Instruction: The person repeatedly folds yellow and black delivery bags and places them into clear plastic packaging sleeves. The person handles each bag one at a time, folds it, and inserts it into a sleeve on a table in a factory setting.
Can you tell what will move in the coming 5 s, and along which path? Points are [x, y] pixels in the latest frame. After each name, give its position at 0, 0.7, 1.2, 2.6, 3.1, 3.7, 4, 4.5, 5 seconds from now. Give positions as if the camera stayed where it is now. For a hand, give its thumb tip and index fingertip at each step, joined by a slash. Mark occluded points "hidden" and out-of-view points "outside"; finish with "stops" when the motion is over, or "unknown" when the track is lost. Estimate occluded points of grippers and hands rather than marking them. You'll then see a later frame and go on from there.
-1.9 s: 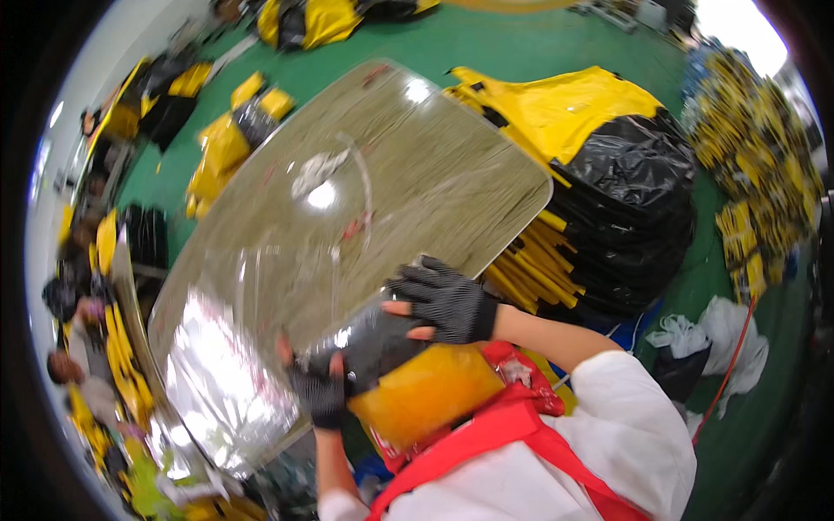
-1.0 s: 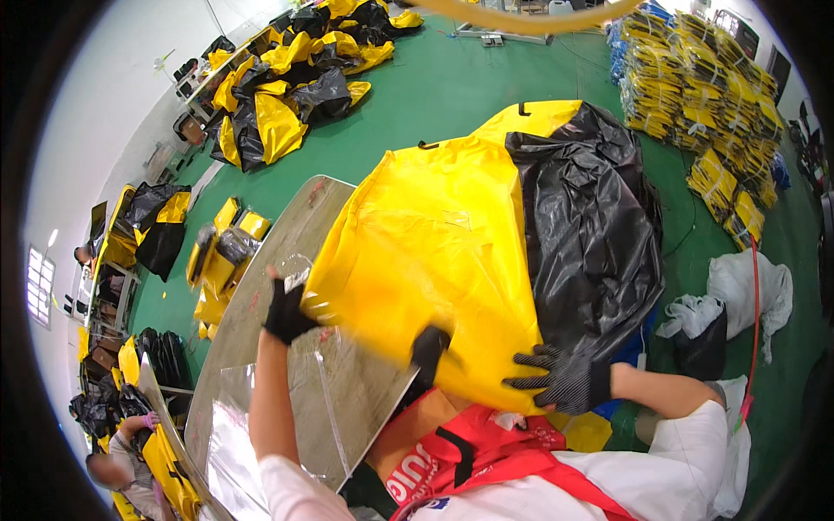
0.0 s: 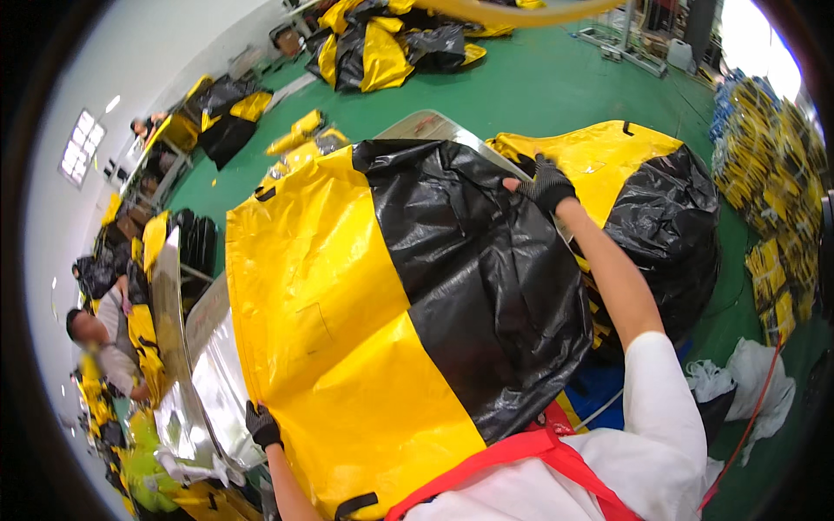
yellow and black delivery bag: [397, 313] [392, 307] [388, 313] [433, 348] [427, 330] [398, 348] [396, 350] [399, 347] [391, 350]
left hand: [260, 400]/[251, 400] [342, 339]/[334, 316] [417, 300]/[407, 269] [373, 385]/[354, 354] [489, 340]/[490, 303] [309, 454]/[300, 430] [301, 464]/[294, 446] [281, 429]/[275, 429] [286, 432]/[285, 437]
right hand: [510, 177]/[528, 165] [453, 159]/[457, 116] [449, 212]/[446, 200] [493, 279]/[483, 239] [475, 340]/[479, 327] [468, 269]/[479, 267] [468, 263]/[481, 262] stops

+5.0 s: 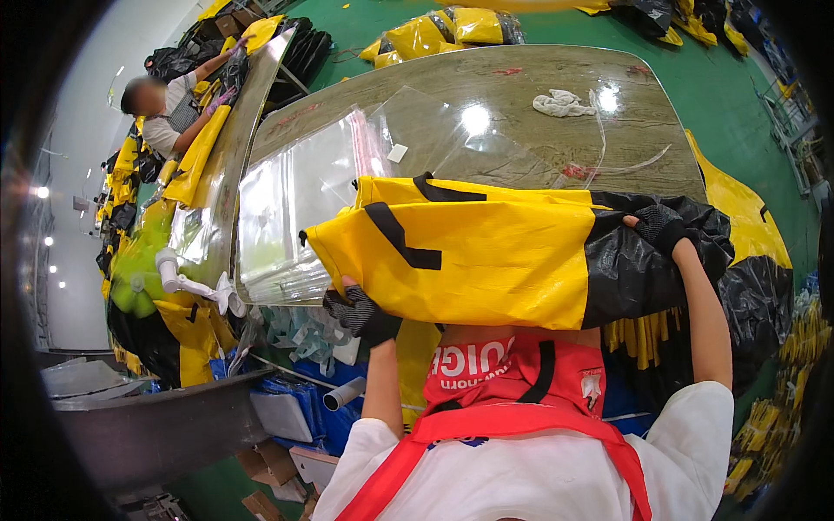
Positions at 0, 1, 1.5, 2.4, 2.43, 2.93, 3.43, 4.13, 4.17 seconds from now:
yellow and black delivery bag: [521, 257] [533, 262] [558, 254] [565, 243] [565, 241] [494, 250] [481, 249] [552, 247] [562, 252]
left hand: [342, 280]/[333, 283] [355, 265]/[341, 266] [407, 226]/[408, 200] [625, 253]/[626, 206] [623, 251]/[626, 204] [366, 215]/[349, 183] [378, 266]/[386, 226] [594, 245]/[605, 218] [593, 242]/[613, 219]
right hand: [625, 218]/[636, 223] [619, 221]/[633, 228] [676, 236]/[693, 225] [701, 249]/[700, 232] [687, 250]/[689, 229] [506, 294]/[521, 238] [486, 257]/[488, 228] [519, 356]/[528, 323] [547, 334]/[564, 296]

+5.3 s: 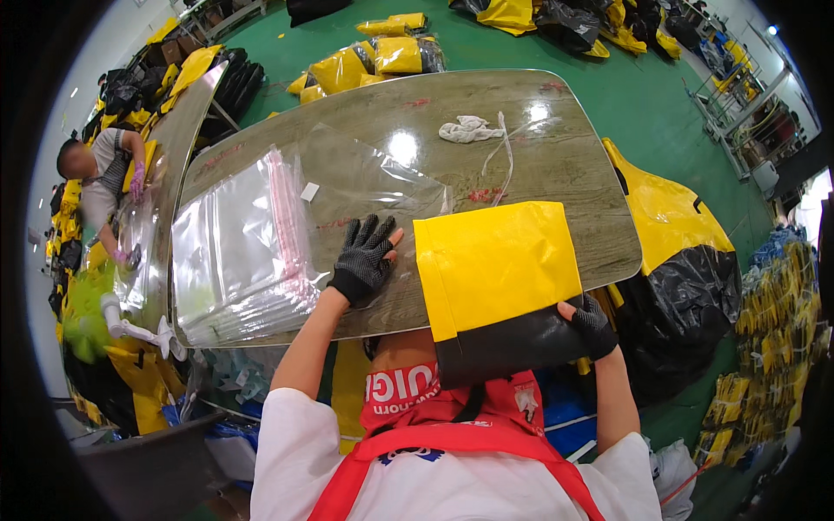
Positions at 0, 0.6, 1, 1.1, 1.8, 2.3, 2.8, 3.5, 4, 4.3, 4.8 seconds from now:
yellow and black delivery bag: [502, 287] [513, 274] [424, 326] [403, 347] [410, 347] [406, 353] [408, 353] [416, 353] [422, 356] [435, 362] [425, 366]
clear plastic packaging sleeve: [365, 208] [361, 205] [361, 210] [367, 225] [410, 212] [412, 220] [407, 223] [418, 221] [420, 234] [429, 240] [435, 291]
left hand: [393, 256]/[398, 230] [393, 247]/[397, 225] [383, 271]/[398, 252] [378, 297]/[396, 277] [336, 304]/[323, 277] [343, 322]/[350, 308] [344, 329]/[353, 317] [350, 328]/[360, 320] [354, 350]/[358, 339] [386, 375]/[388, 359] [373, 371]/[376, 359]
right hand: [562, 307]/[556, 286] [573, 281]/[564, 272] [493, 343]/[483, 323] [494, 303]/[490, 295] [473, 303]/[482, 288] [486, 330]/[485, 322] [492, 308]/[494, 303] [496, 298]/[498, 304] [496, 340]/[488, 324] [495, 369]/[488, 351] [485, 382]/[480, 363]

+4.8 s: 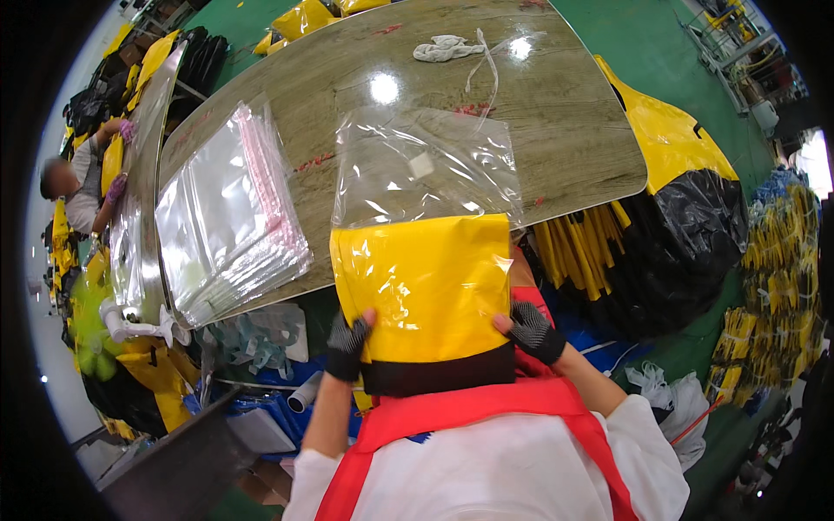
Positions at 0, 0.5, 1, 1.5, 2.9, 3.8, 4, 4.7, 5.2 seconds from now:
yellow and black delivery bag: [426, 302] [450, 302] [438, 303] [380, 182] [429, 154] [442, 241] [451, 253] [471, 263] [443, 264]
clear plastic packaging sleeve: [425, 215] [442, 249] [430, 263] [337, 155] [418, 164] [443, 227] [447, 227] [467, 239] [443, 264]
thin adhesive backing strip: hidden hidden hidden hidden hidden hidden hidden outside [645, 38]
left hand: [373, 316]/[375, 302] [401, 325]/[397, 292] [401, 312]/[401, 289] [439, 292]/[435, 267] [411, 221]/[368, 142] [165, 238]/[203, 215] [303, 144]/[345, 137] [329, 139]/[349, 141] [341, 249]/[350, 216]
right hand: [493, 314]/[485, 294] [508, 286]/[496, 273] [507, 299]/[498, 274] [506, 270]/[515, 189] [630, 197]/[647, 126] [736, 132]/[705, 136] [544, 94]/[543, 94] [543, 15]/[549, 20] [553, 178]/[530, 165]

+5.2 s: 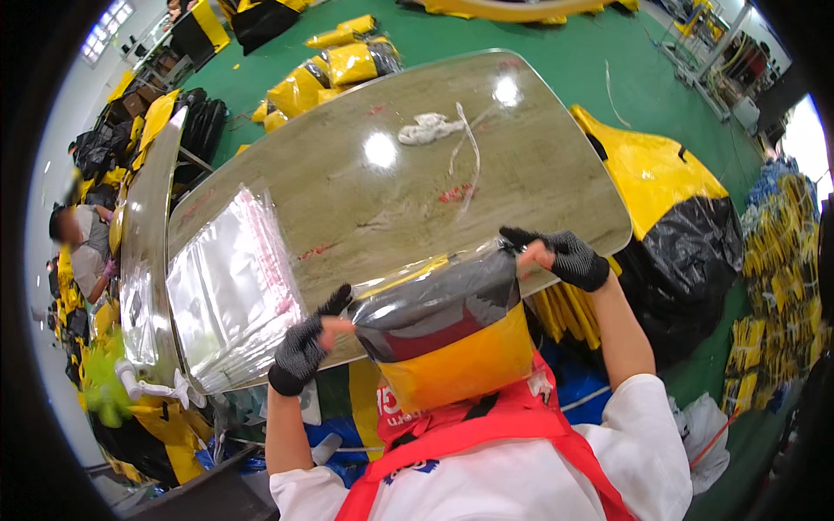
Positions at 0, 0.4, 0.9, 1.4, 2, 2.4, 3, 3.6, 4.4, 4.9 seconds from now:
yellow and black delivery bag: [446, 328] [437, 357] [267, 146] [348, 59] stops
yellow and black delivery bag: [671, 206] [671, 206] [676, 201] [701, 254] [548, 255] [453, 256] [468, 280] [482, 311] [499, 319] [498, 304]
clear plastic packaging sleeve: [446, 328] [437, 357] [267, 146] [348, 59] stops
left hand: [346, 335]/[352, 306] [393, 284]/[382, 245] [238, 146]/[284, 142] [502, 114]/[531, 160] [253, 199]/[245, 176] [283, 291]/[261, 269] [442, 243]/[438, 210] [367, 296]/[362, 266] [403, 339]/[396, 293] [521, 316]/[543, 267]
right hand: [533, 257]/[512, 244] [475, 312]/[462, 279] [608, 184]/[615, 185] [587, 385]/[576, 360] [556, 255]/[560, 225] [556, 147]/[580, 117] [629, 260]/[631, 252] [576, 342]/[567, 329] [556, 367]/[561, 335] [569, 344]/[566, 331]

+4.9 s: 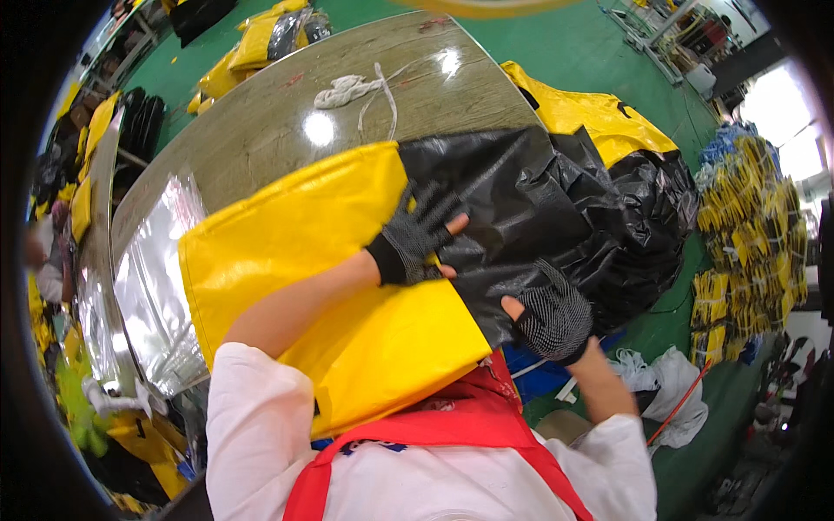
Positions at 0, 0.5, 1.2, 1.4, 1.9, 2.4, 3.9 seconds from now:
yellow and black delivery bag: [410, 260] [371, 241] [392, 231] [399, 229] [387, 225] [398, 217] [317, 269]
left hand: [451, 276]/[470, 221] [238, 329]/[216, 296] [206, 301]/[212, 311] [205, 297]/[209, 305] [194, 274]/[165, 272] [413, 251]/[416, 203] [209, 320]/[210, 288]
right hand: [504, 301]/[498, 287] [462, 188]/[483, 184] [539, 209]/[534, 154] [562, 203]/[558, 170] [520, 178]/[536, 175] [486, 224]/[477, 189] [314, 273]/[303, 242]

